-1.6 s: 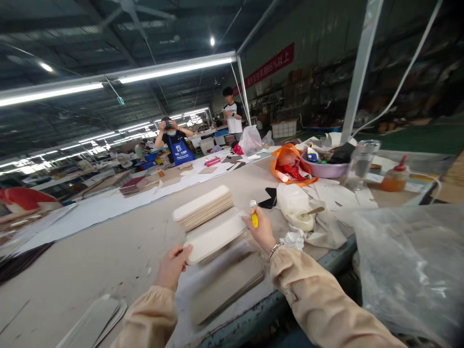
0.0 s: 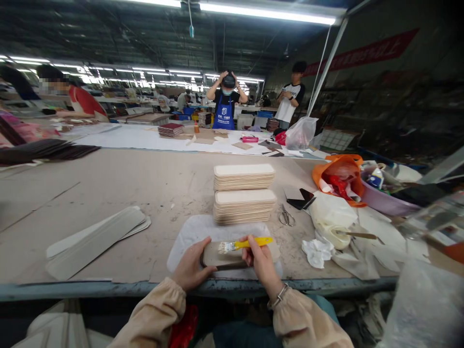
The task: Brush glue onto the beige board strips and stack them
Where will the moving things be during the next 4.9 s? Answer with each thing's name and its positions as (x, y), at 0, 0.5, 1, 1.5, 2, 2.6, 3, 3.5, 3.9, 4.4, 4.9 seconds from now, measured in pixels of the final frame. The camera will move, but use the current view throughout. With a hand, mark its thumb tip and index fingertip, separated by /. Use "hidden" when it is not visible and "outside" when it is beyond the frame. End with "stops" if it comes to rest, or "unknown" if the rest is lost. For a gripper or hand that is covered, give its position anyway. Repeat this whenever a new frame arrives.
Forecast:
yellow-handled glue brush: (246, 244) (243, 243) (286, 242) (235, 249) (244, 255) (260, 250) (241, 254) (296, 250) (247, 250) (251, 245) (274, 247)
right hand: (250, 238)/(242, 243) (242, 239)/(240, 253) (283, 238)/(280, 246) (236, 245)/(232, 252) (245, 255)/(238, 260) (260, 248)/(256, 250) (238, 253)/(236, 257) (292, 245)/(289, 249) (245, 247)/(242, 249) (246, 244)/(243, 247) (271, 245)/(268, 248)

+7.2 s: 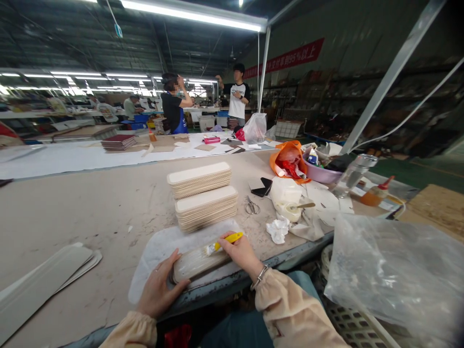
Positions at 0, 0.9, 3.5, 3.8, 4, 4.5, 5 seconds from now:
yellow-handled glue brush: (224, 243) (254, 230) (275, 221) (270, 219) (261, 222) (261, 225) (247, 231)
thin off-white strip: (40, 287) (40, 287) (7, 324) (97, 285) (193, 278) (254, 248) (226, 254)
left hand: (183, 279)/(177, 252) (184, 279)/(178, 252) (8, 328)/outside (81, 290)/(81, 291) (174, 275)/(171, 282) (200, 261)/(200, 256) (185, 261)/(179, 257)
right hand: (223, 239)/(222, 241) (249, 226)/(250, 232) (269, 216)/(268, 212) (265, 218)/(262, 217) (253, 229)/(256, 223) (250, 227)/(257, 226) (239, 234)/(242, 231)

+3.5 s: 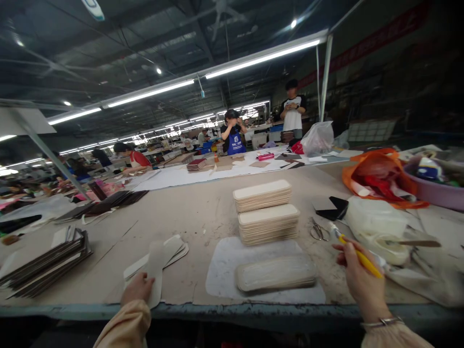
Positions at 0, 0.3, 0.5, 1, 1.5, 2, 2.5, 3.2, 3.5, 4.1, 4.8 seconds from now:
yellow-handled glue brush: (355, 252) (345, 247) (332, 248) (332, 252) (313, 256) (310, 256) (313, 257) (316, 251) (310, 255) (323, 250) (343, 251)
beige board strip: (276, 271) (276, 271) (276, 271) (276, 271) (276, 271) (276, 271) (276, 271) (276, 271) (276, 271) (283, 266) (314, 302)
thin off-white strip: (154, 274) (196, 265) (262, 279) (302, 265) (282, 268) (280, 270) (281, 271) (291, 268) (294, 269) (305, 265) (355, 312)
left hand: (151, 277)/(147, 279) (183, 267)/(181, 268) (241, 277)/(238, 283) (263, 272)/(262, 269) (247, 269)/(241, 265) (240, 272)/(239, 267) (239, 270)/(237, 267) (260, 268)/(259, 255) (264, 271)/(263, 269) (264, 269)/(261, 266) (302, 308)/(315, 326)
right hand: (345, 243)/(342, 238) (339, 245)/(333, 243) (322, 254)/(326, 248) (317, 252)/(327, 253) (303, 257)/(306, 254) (301, 262)/(304, 254) (302, 262)/(308, 254) (305, 258)/(310, 250) (303, 261)/(304, 251) (308, 255)/(317, 250) (325, 254)/(337, 253)

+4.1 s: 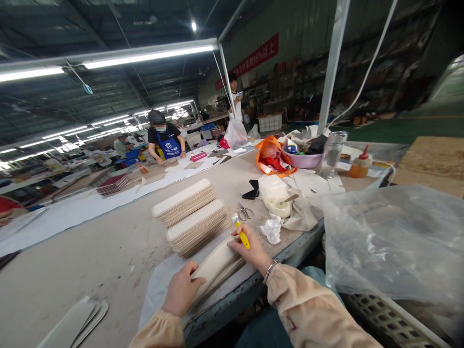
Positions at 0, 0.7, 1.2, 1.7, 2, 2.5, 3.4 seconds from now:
yellow-handled glue brush: (242, 234) (253, 228) (253, 231) (251, 232) (250, 232) (250, 236) (225, 196)
beige board strip: (215, 266) (241, 285) (242, 289) (241, 294) (240, 297) (244, 288) (192, 218)
thin off-white strip: (215, 264) (240, 285) (242, 289) (241, 294) (239, 297) (244, 288) (193, 218)
left hand: (201, 278)/(197, 277) (233, 297)/(247, 304) (246, 322)/(251, 319) (246, 327)/(251, 324) (238, 301)/(246, 300) (248, 287)/(252, 282) (167, 230)/(162, 227)
right hand: (232, 244)/(238, 236) (241, 238)/(251, 232) (241, 239)/(250, 232) (240, 239)/(248, 233) (239, 240)/(247, 233) (240, 241)/(248, 236) (217, 198)/(222, 197)

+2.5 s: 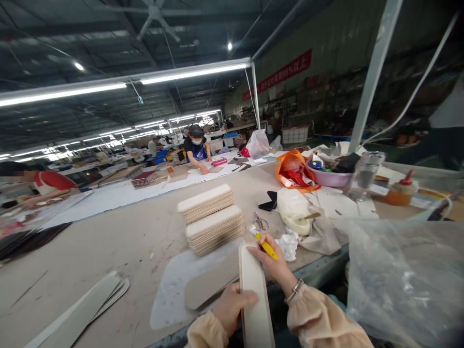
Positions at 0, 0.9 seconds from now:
yellow-handled glue brush: (265, 246) (242, 203)
beige board strip: (254, 296) (211, 219)
thin off-white strip: (254, 296) (210, 218)
left hand: (258, 296)/(261, 293) (186, 226)/(182, 222)
right hand: (254, 249)/(263, 246) (235, 204)/(240, 203)

